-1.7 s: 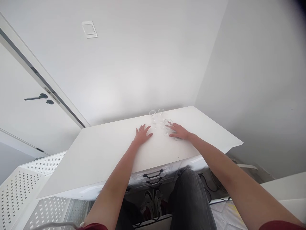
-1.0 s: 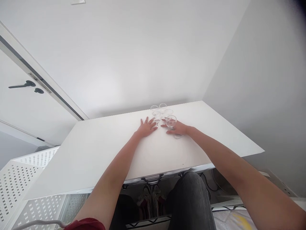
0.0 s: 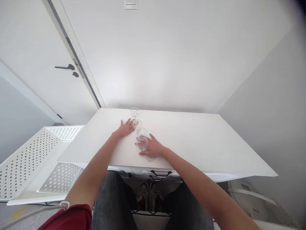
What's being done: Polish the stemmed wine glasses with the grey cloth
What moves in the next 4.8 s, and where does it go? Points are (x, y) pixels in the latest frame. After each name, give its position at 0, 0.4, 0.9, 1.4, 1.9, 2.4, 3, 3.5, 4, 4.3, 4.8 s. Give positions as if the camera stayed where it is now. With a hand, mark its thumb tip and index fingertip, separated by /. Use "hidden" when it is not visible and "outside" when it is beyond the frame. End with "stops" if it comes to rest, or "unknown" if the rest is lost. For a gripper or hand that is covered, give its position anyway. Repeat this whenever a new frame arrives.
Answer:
grey cloth: (151, 158) (137, 158) (133, 156) (129, 155) (134, 156) (150, 153) (154, 148) (164, 137) (170, 120) (167, 118) (169, 122)
clear stemmed wine glass: (142, 144) (127, 143) (123, 140) (119, 141) (119, 140) (119, 140) (122, 148) (158, 127) (158, 118) (157, 117) (163, 120)
clear stemmed wine glass: (142, 135) (129, 133) (127, 131) (123, 129) stops
clear stemmed wine glass: (137, 123) (129, 124) (128, 123) (123, 123) (129, 117) stops
left hand: (135, 128)/(138, 124) (131, 129)/(134, 124) (129, 128)/(132, 124) (126, 126)/(130, 124) (106, 134)/(109, 134) (112, 143)/(117, 141) (120, 148)/(126, 146) (155, 122)/(156, 120) (159, 115)/(158, 113) (159, 116)/(158, 113) (163, 119)/(164, 119)
right hand: (140, 155)/(136, 144) (124, 154)/(124, 143) (121, 151)/(121, 140) (119, 151)/(119, 140) (126, 158)/(126, 141) (147, 146)/(146, 143) (154, 138)/(152, 136) (169, 137)/(170, 132) (175, 117)/(176, 120) (172, 117)/(175, 118) (171, 115)/(170, 115)

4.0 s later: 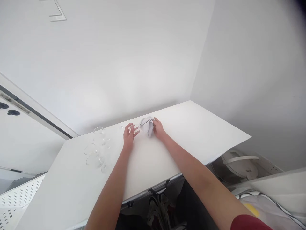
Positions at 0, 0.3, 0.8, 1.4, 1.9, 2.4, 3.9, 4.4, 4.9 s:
grey cloth: (148, 127) (145, 126) (148, 130) (150, 125) (151, 132) (146, 133) (139, 137) (138, 137) (142, 132)
left hand: (134, 127)/(133, 125) (134, 127)/(133, 125) (139, 130)/(142, 128) (128, 127)/(130, 128) (137, 130)/(136, 129) (133, 129)/(136, 127) (134, 129)/(132, 125) (136, 130)/(134, 126) (137, 130)/(134, 126)
right hand: (151, 121)/(154, 124) (149, 123)/(152, 122) (146, 122)/(146, 122) (155, 117)/(155, 119) (148, 120)/(152, 125) (144, 127)/(145, 128) (138, 133)/(137, 123) (142, 136)/(138, 120) (144, 133)/(142, 118)

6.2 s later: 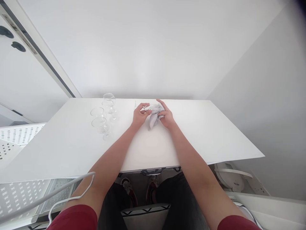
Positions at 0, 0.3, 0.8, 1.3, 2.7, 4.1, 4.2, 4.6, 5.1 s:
grey cloth: (155, 115) (157, 112) (153, 114) (162, 110) (150, 112) (161, 110) (160, 108) (159, 109) (162, 112)
clear stemmed wine glass: (147, 109) (148, 108) (147, 108) (152, 107) (134, 103) (157, 106) (157, 107) (157, 108) (160, 112)
left hand: (151, 110)/(149, 105) (152, 110)/(150, 105) (152, 110)/(150, 104) (153, 113)/(152, 114) (143, 104)/(138, 103) (158, 116)/(154, 120) stops
right hand: (158, 116)/(155, 100) (158, 115)/(156, 102) (157, 115)/(155, 103) (165, 104)/(167, 102) (154, 111)/(154, 106) (158, 106)/(162, 101) (157, 107)/(163, 100) (160, 104)/(161, 103) (167, 102)/(163, 106)

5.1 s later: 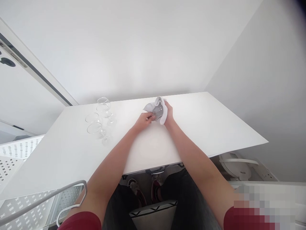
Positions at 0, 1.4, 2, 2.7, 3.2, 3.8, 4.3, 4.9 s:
grey cloth: (158, 110) (156, 105) (144, 114) (144, 111) (147, 106) (146, 113) (146, 113) (156, 105)
clear stemmed wine glass: (157, 111) (156, 101) (140, 110) (141, 108) (141, 111) (139, 107) (140, 108) (144, 107)
left hand: (155, 117)/(150, 121) (142, 105)/(144, 105) (141, 103)/(141, 104) (140, 103)/(141, 101) (138, 103)/(141, 101) (134, 102)/(139, 100) (138, 102)/(141, 102) (148, 109)/(143, 104)
right hand: (162, 99)/(159, 104) (153, 102)/(152, 105) (140, 116)/(141, 111) (143, 115)/(145, 102) (151, 103)/(147, 107) (145, 112)/(146, 117) (146, 108)/(147, 114) (156, 102)/(156, 104)

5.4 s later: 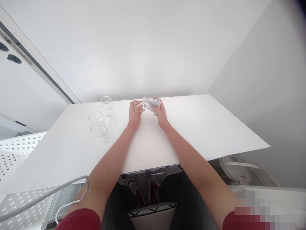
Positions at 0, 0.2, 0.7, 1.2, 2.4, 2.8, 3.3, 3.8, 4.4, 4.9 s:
grey cloth: (152, 104) (155, 108) (151, 104) (155, 109) (151, 109) (153, 106) (155, 111) (156, 120) (157, 131) (158, 132)
clear stemmed wine glass: (141, 107) (143, 109) (142, 108) (145, 114) (140, 113) (141, 107) (141, 109) (140, 108) (140, 107) (145, 106)
left hand: (143, 105)/(140, 103) (144, 106)/(143, 104) (145, 106)/(142, 104) (140, 104)/(144, 110) (132, 103)/(136, 108) (136, 103)/(139, 103) (143, 104)/(142, 105) (141, 104)/(139, 104) (143, 104)/(136, 100) (145, 105)/(140, 100)
right hand: (155, 103)/(154, 101) (158, 100)/(155, 106) (154, 103)/(152, 104) (158, 100)/(154, 105) (151, 109)/(151, 110) (159, 100)/(153, 102) (155, 105)/(155, 109) unknown

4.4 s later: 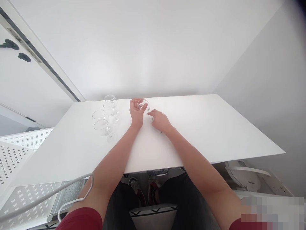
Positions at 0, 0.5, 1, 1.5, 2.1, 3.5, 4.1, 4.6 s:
grey cloth: (161, 131) (162, 132) (165, 128) (175, 120) (177, 121) (157, 116) (153, 106) (153, 107)
clear stemmed wine glass: (144, 106) (149, 105) (164, 102) (187, 99) (190, 98) stops
clear stemmed wine glass: (102, 128) (102, 128) (102, 128) (102, 128) (102, 128) (143, 105) (144, 105) (137, 102)
left hand: (147, 103)/(140, 99) (150, 104)/(144, 99) (140, 100)/(142, 102) (140, 101)/(143, 105) (137, 100)/(139, 113) (138, 99)/(143, 99) (138, 99)/(145, 100) (128, 100)/(135, 98)
right hand: (155, 121)/(147, 115) (155, 123)/(150, 117) (161, 119)/(159, 115) (177, 112)/(177, 110) (178, 113)/(179, 110) (155, 104)/(153, 105) (156, 102)/(155, 101) (165, 101)/(163, 103)

